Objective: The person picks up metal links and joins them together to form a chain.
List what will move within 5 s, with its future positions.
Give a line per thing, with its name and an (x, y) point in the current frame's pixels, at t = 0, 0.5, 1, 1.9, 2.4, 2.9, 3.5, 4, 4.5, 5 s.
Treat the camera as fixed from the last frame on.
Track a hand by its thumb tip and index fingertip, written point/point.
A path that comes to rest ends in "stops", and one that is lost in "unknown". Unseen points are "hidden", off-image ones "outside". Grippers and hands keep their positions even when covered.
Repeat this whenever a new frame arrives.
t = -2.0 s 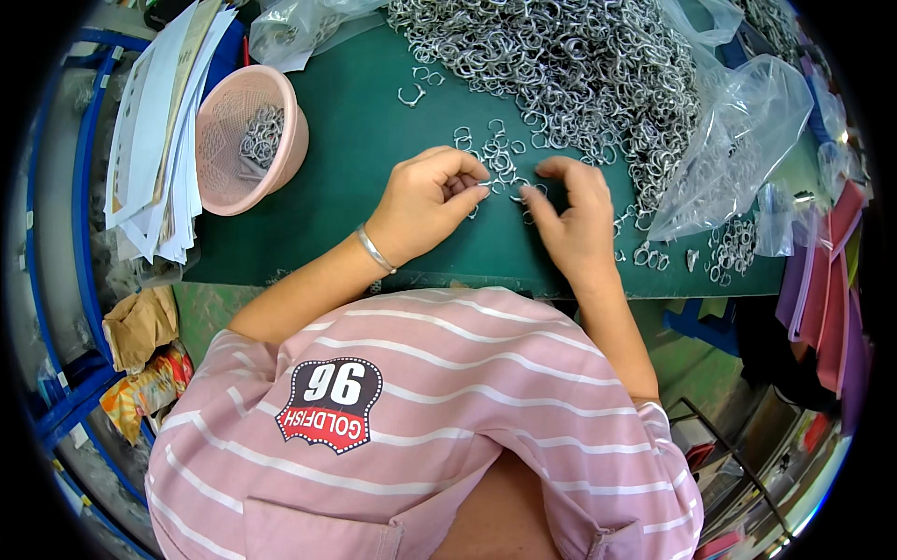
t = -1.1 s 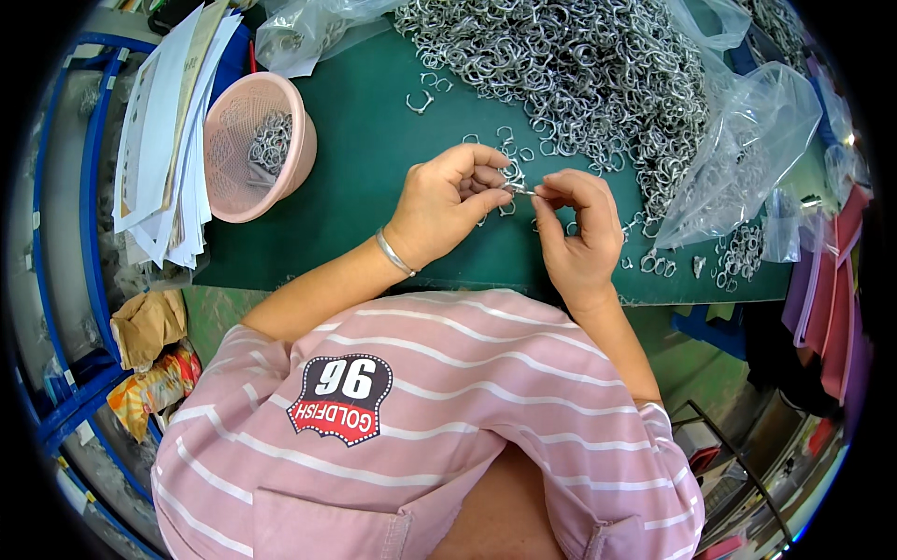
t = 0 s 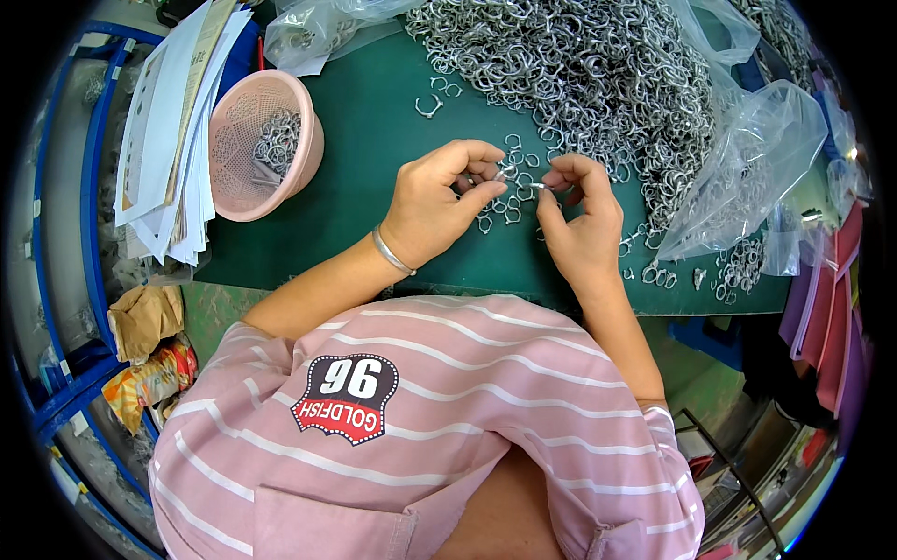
bunch of silver metal rings: (502, 174) (520, 195) (445, 138) (417, 161) (463, 162) (461, 156) (470, 156) (465, 162) (475, 161) (452, 164)
left hand: (499, 186)/(498, 155) (512, 207)/(516, 165) (440, 151)/(433, 116) (423, 160)/(414, 149) (455, 161)/(458, 146) (452, 154)/(458, 142) (464, 155)/(469, 142) (450, 157)/(458, 144) (475, 155)/(472, 141) (458, 162)/(451, 152)
right hand: (546, 194)/(556, 165) (533, 198)/(547, 173) (536, 189)/(531, 167) (455, 130)/(444, 116) (517, 108)/(511, 91) (536, 80)/(545, 65) (508, 104)/(516, 91) (519, 113)/(516, 101) (498, 150)/(502, 136) (501, 118)/(510, 120)

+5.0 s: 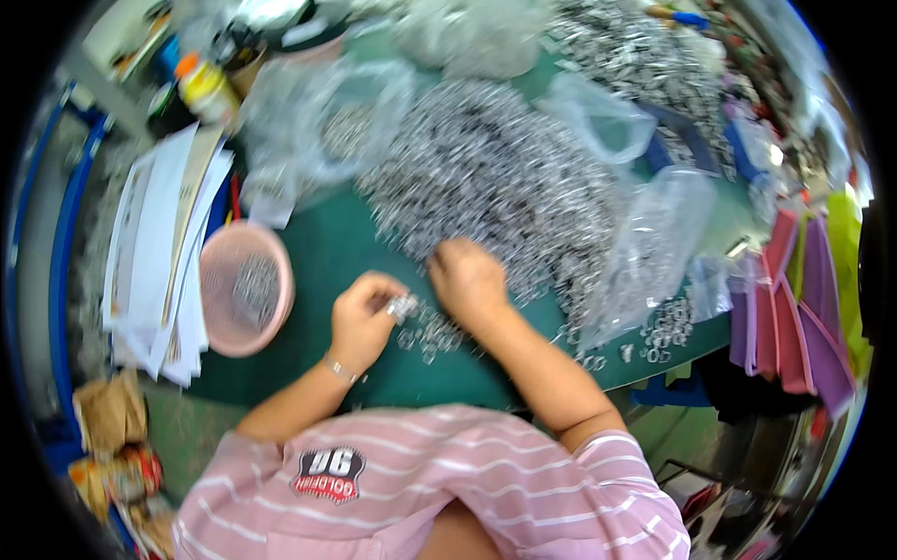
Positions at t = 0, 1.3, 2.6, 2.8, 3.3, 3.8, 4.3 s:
bunch of silver metal rings: (402, 305) (441, 311) (400, 297) (397, 297) (412, 308) (425, 318) (417, 308)
left hand: (407, 303)/(401, 295) (442, 308)/(436, 299) (405, 294)/(400, 282) (404, 296)/(398, 283) (414, 305)/(412, 293) (427, 313)/(428, 301) (418, 306)/(420, 283)
right hand: (439, 261)/(446, 262) (515, 280)/(533, 242) (474, 293)/(465, 288) (479, 298)/(473, 291) (468, 304)/(466, 296) (469, 303)/(465, 298) (461, 314)/(459, 300)

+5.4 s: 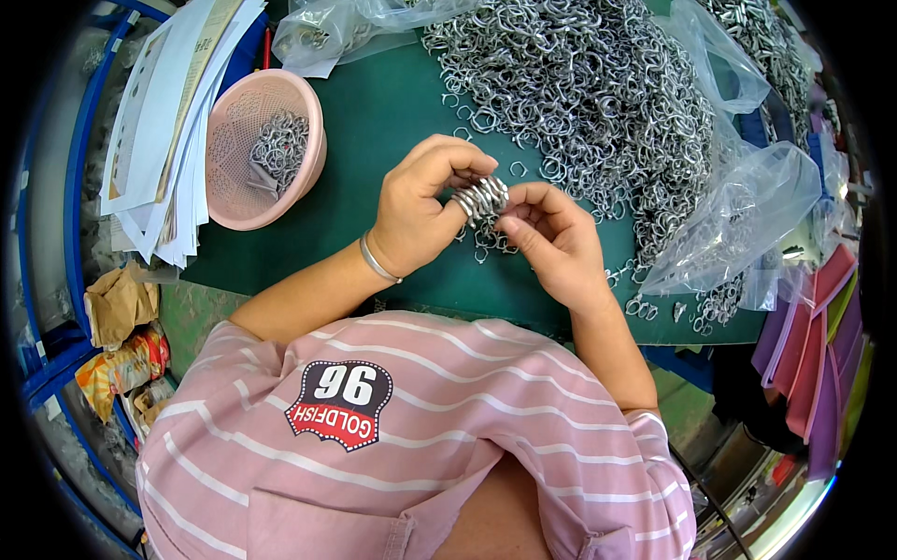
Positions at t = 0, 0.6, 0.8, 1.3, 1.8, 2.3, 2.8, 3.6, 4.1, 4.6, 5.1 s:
bunch of silver metal rings: (482, 200) (486, 209) (489, 211) (486, 211) (490, 212) (479, 196) (480, 196) (493, 184) (499, 190) (493, 218) (496, 231)
left hand: (469, 190)/(487, 166) (477, 201)/(493, 186) (480, 204)/(497, 184) (473, 201)/(496, 188) (488, 204)/(502, 189) (478, 188)/(487, 160) (467, 191)/(488, 177) (490, 178)/(488, 141) (493, 189)/(518, 187) (494, 216)/(523, 213) (500, 212)/(526, 217)
right hand: (507, 217)/(506, 206) (518, 214)/(517, 205) (512, 223)/(514, 215) (553, 172)/(561, 162) (524, 202)/(539, 177) (522, 146)/(536, 150) (557, 162)/(557, 155) (539, 197)/(530, 180) (483, 254)/(519, 154) (480, 232)/(483, 197) (479, 239)/(497, 211)

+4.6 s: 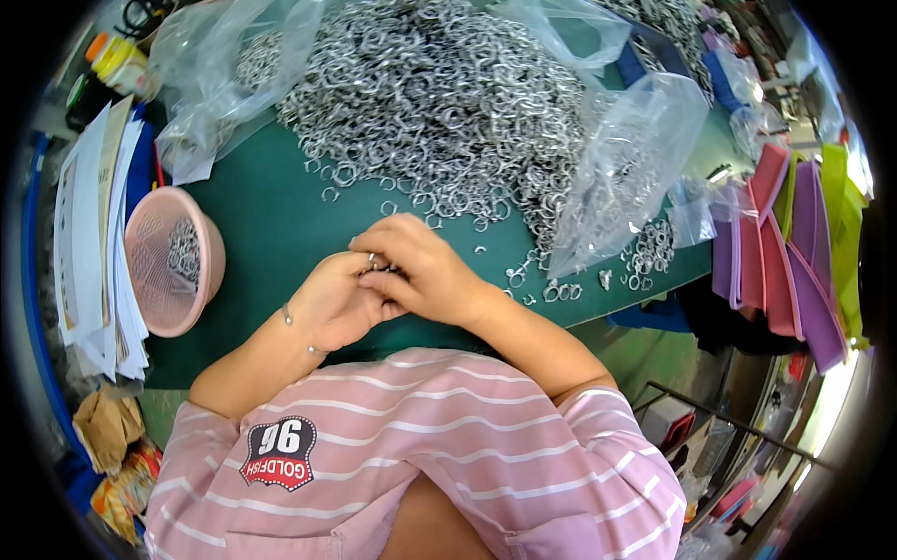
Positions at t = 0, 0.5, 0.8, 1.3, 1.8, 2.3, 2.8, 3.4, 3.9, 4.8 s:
bunch of silver metal rings: (378, 262) (384, 273) (387, 280) (407, 276) (547, 220) (651, 179) (624, 142) hidden hidden hidden
clear plastic bag of rings: (626, 171) (626, 171) (626, 171) (626, 171) (626, 171) (626, 171) (611, 177) (628, 176) (665, 158) (638, 151)
left hand: (381, 259)/(408, 247) (384, 254)/(411, 250) (388, 257)/(418, 258) (392, 259)/(428, 260) (389, 252)/(425, 246) (385, 253)/(420, 236) (425, 250)/(448, 243) (631, 172)/(589, 110) (659, 107)/(645, 100) (662, 41)/(645, 52)
right hand: (370, 279)/(359, 248) (369, 286)/(372, 257) (378, 286)/(372, 260) (387, 282)/(386, 255) (391, 273)/(387, 255) (652, 152)/(656, 140) (622, 124)/(623, 106) (604, 221)/(601, 227) (700, 234)/(698, 220) (710, 207)/(708, 200)

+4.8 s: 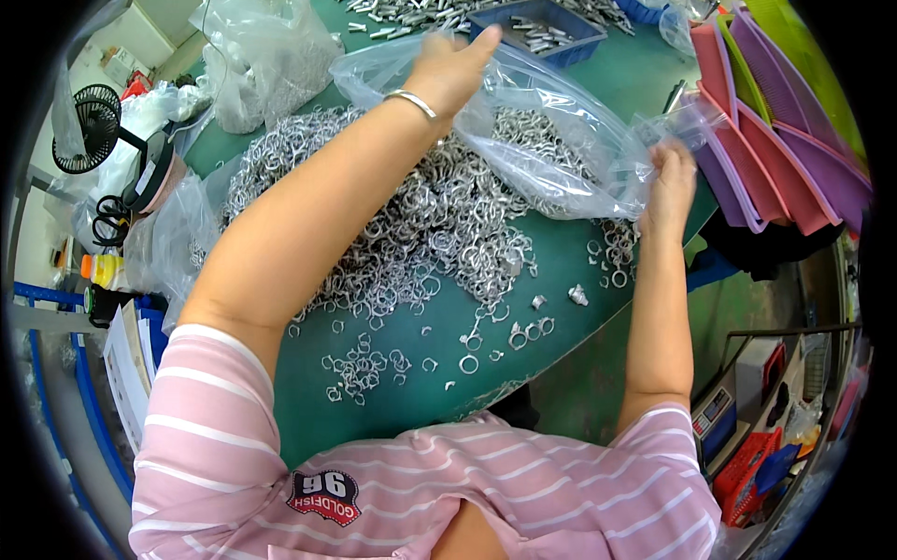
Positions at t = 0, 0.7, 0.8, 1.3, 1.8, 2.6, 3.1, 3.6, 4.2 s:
left hand: (476, 18)/(475, 42) (357, 371)/(346, 347) (361, 384)/(353, 363) (353, 375)/(351, 366) (360, 368)/(349, 350) (342, 363)/(334, 354) (347, 364)/(342, 355) (344, 368)/(340, 360) (346, 370)/(341, 364)
right hand: (660, 145)/(654, 138) (415, 366)/(398, 351) (395, 382)/(375, 368) (376, 310)/(365, 298) (367, 349)/(355, 346) (363, 341)/(359, 341) (359, 357)/(359, 353) (401, 289)/(389, 285) (387, 315)/(380, 310)

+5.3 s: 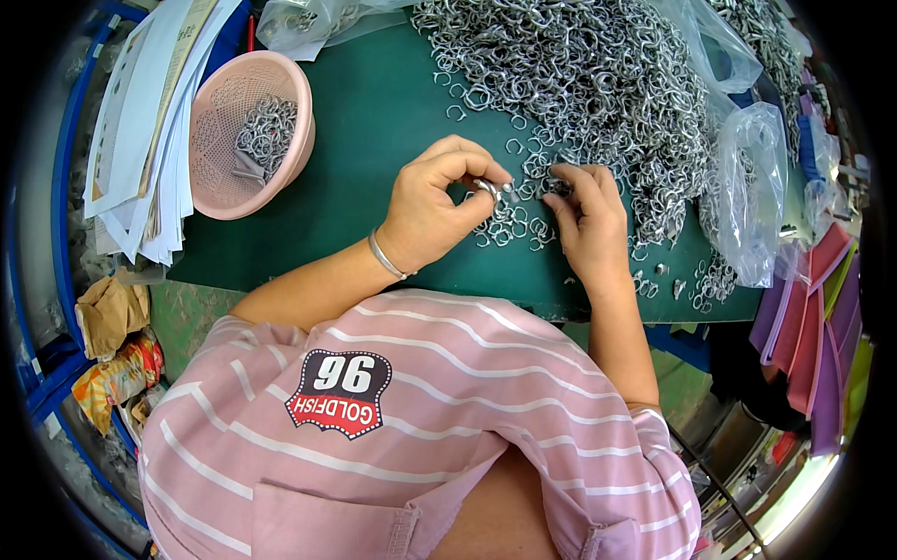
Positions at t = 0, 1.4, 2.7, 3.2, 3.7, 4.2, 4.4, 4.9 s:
bunch of silver metal rings: (491, 190) (501, 190) (491, 191) (500, 200) (492, 194) (493, 200) (503, 213) (502, 197)
left hand: (481, 190)/(499, 175) (497, 189)/(507, 173) (493, 189)/(494, 177) (492, 196)/(503, 173) (491, 190)/(498, 176) (482, 198)/(498, 185) (492, 207)/(511, 197) (495, 199)/(509, 175)
right hand: (557, 199)/(557, 180) (564, 174)/(573, 167) (577, 178)/(570, 152) (547, 189)/(548, 167) (551, 195)/(558, 181) (549, 191)/(551, 179) (542, 198)/(544, 178) (528, 207)/(540, 202)

